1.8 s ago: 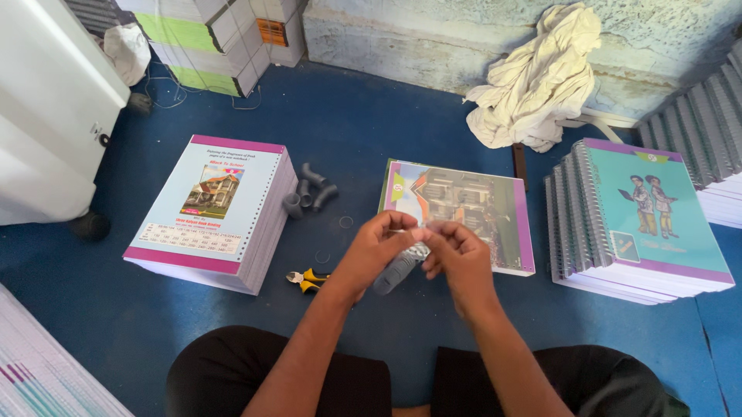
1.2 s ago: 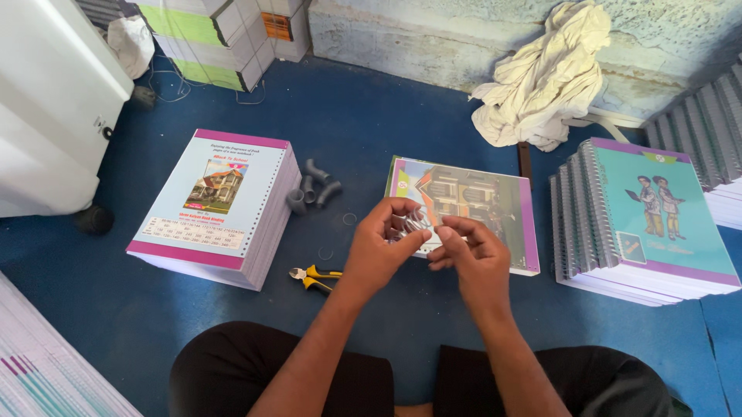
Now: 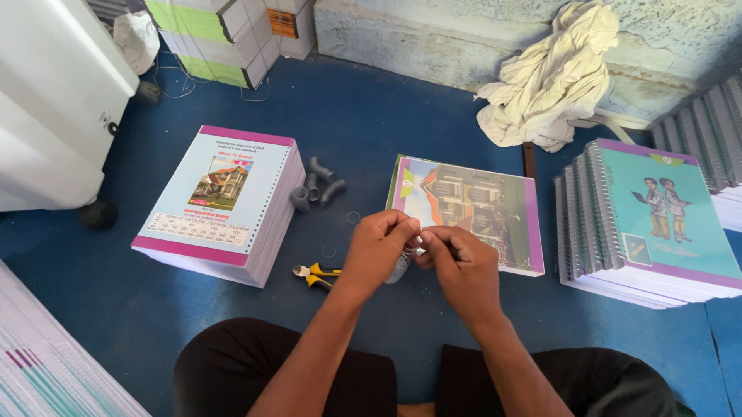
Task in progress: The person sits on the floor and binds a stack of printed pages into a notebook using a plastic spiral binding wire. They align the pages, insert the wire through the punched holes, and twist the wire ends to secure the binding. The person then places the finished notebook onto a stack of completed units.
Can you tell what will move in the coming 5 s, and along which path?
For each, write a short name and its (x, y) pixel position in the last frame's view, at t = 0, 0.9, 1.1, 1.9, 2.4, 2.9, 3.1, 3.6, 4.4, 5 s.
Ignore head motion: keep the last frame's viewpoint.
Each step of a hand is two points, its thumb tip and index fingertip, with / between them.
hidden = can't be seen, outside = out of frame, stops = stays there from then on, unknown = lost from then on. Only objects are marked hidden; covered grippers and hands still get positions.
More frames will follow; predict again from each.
grey plastic spiral binding coil: (403, 259) (392, 275) (400, 257) (362, 259) (375, 253) stops
left hand: (414, 221)/(418, 233) (416, 227)/(418, 241) (415, 221)/(422, 235) (401, 258)/(401, 220) (378, 242)/(371, 261) (379, 237)/(373, 254) (379, 237)/(371, 257) (380, 236)/(373, 255) (387, 231)/(388, 248) (386, 230)/(387, 248)
right hand: (426, 236)/(421, 232) (428, 242)/(423, 240) (425, 244)/(429, 227) (416, 247)/(408, 246) (384, 262)/(378, 258) (387, 257)/(381, 254) (388, 257)/(382, 254) (389, 251)/(381, 254) (394, 247)/(384, 250) (393, 243)/(382, 249)

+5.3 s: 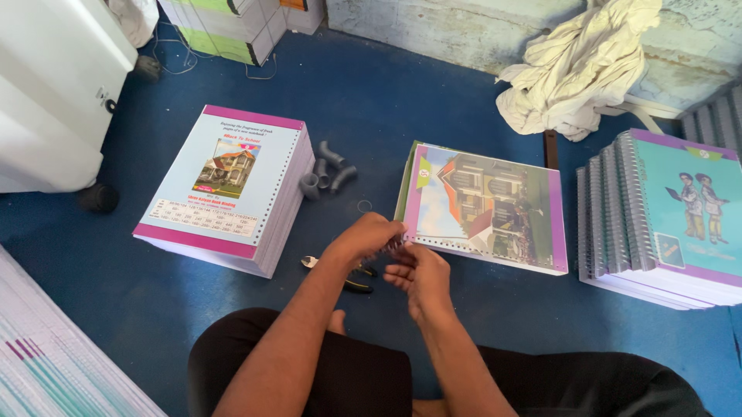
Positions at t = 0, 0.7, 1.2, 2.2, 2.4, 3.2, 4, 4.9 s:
grey plastic spiral binding coil: (388, 247) (387, 249) (360, 256) (345, 267) (345, 265) (346, 266) (386, 245) (385, 246)
left hand: (401, 225)/(399, 244) (405, 226)/(404, 243) (393, 235)/(390, 237) (397, 239)/(391, 227) (394, 242)/(386, 220) (394, 240)/(387, 222) (399, 238)/(391, 239) (400, 231)/(393, 228)

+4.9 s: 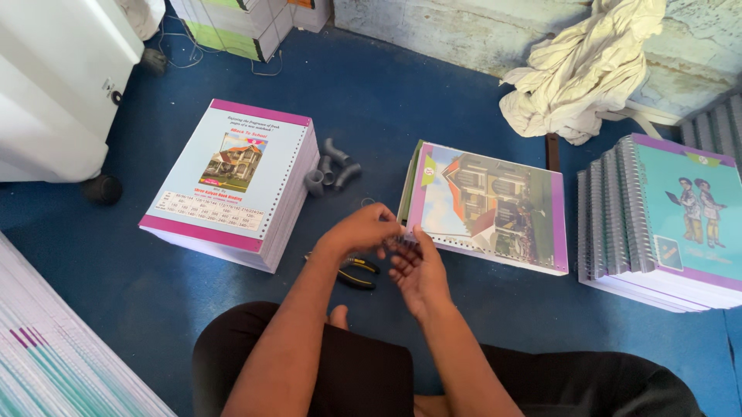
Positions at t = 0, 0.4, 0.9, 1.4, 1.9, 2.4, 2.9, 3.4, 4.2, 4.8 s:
grey plastic spiral binding coil: (388, 243) (353, 264) (356, 260) (354, 255) (389, 242) (392, 240) (393, 243) (393, 244) (355, 258) (357, 256)
left hand: (404, 229)/(397, 226) (413, 234)/(394, 223) (402, 221)/(395, 225) (399, 239)/(389, 213) (403, 252)/(400, 233) (398, 225)/(394, 238) (404, 241)/(397, 239) (408, 250)/(404, 230) (408, 241)/(400, 223) (405, 239)/(398, 239)

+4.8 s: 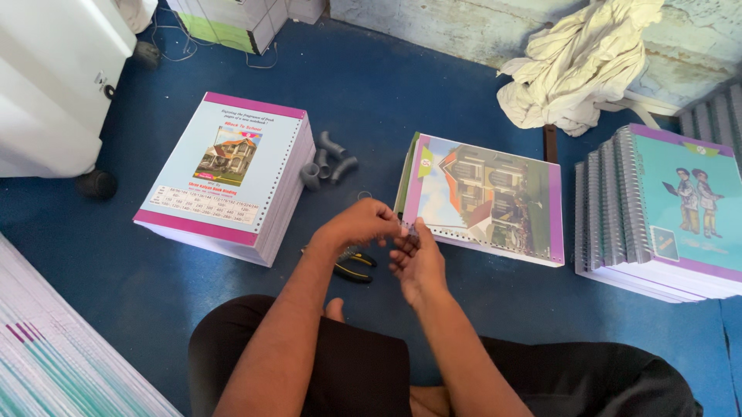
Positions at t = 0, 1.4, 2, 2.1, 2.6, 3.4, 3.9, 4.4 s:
grey plastic spiral binding coil: (354, 250) (373, 243) (357, 250) (366, 247) (374, 243) (357, 233) (345, 236) (338, 254)
punched page stack with house picture cover: (485, 197) (485, 197) (485, 197) (485, 197) (481, 198) (466, 199) (465, 196) (481, 152)
left hand: (402, 233)/(395, 232) (399, 219)/(393, 231) (408, 224)/(398, 237) (407, 224)/(396, 236) (408, 214)/(404, 230) (392, 185)/(393, 194) (397, 186)/(400, 186) (390, 165)/(395, 144)
right hand: (421, 222)/(404, 237) (418, 229)/(406, 236) (421, 224)/(404, 235) (423, 223)/(405, 236) (480, 234)/(457, 235) (536, 224)/(531, 238) (522, 219)/(520, 224) (522, 195)/(529, 175)

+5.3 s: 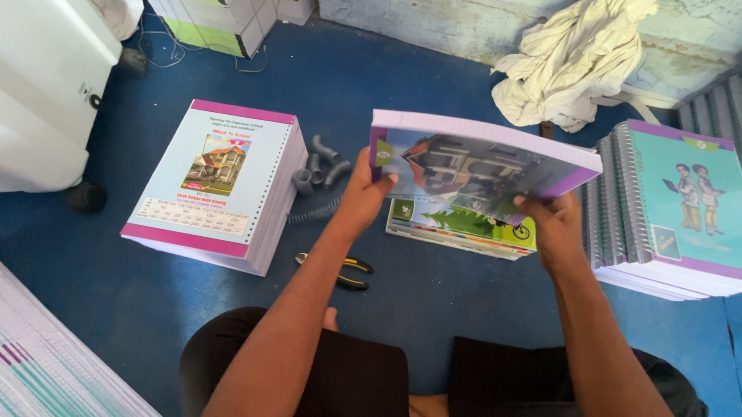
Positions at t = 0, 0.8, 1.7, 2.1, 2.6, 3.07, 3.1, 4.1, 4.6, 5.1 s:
grey plastic spiral binding coil: (318, 213) (309, 233) (322, 248) (368, 248) (374, 252) (373, 248) (372, 248) (337, 273) (344, 257) (368, 251)
punched page stack with house picture cover: (478, 168) (469, 170) (467, 204) stops
left hand: (394, 176)/(390, 150) (399, 176)/(399, 166) (413, 203)/(388, 190) (390, 263)/(371, 205) (388, 251)/(374, 218) (389, 227)/(382, 232) (390, 227)/(382, 232) (382, 256)/(373, 213) (383, 227)/(369, 223) (374, 236)/(362, 215)
right hand: (516, 205)/(533, 175) (523, 193)/(528, 170) (518, 216)/(542, 197) (525, 212)/(562, 193) (420, 258)/(417, 264) (401, 245)/(389, 253) (401, 246)/(389, 253) (403, 233)/(393, 247) (396, 243)/(397, 242) (398, 243)/(387, 243)

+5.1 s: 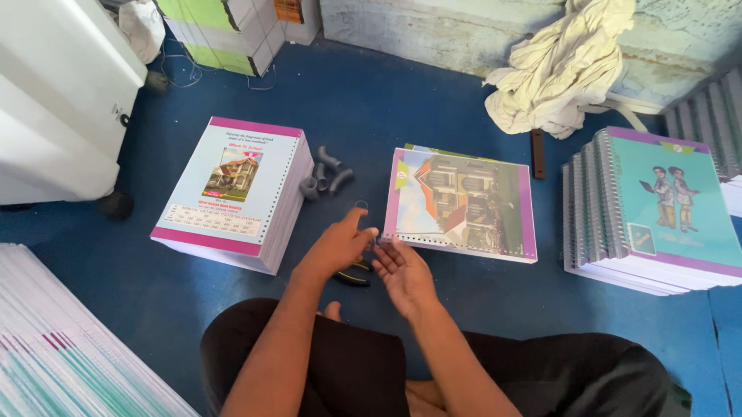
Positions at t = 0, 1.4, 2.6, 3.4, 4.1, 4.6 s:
grey plastic spiral binding coil: (371, 247) (368, 237) (337, 259) (359, 240) (367, 237) (367, 236)
left hand: (375, 231)/(364, 213) (373, 238)/(367, 217) (385, 235)/(370, 214) (377, 249)/(371, 223) (379, 248)/(370, 232) (378, 213)/(365, 242)

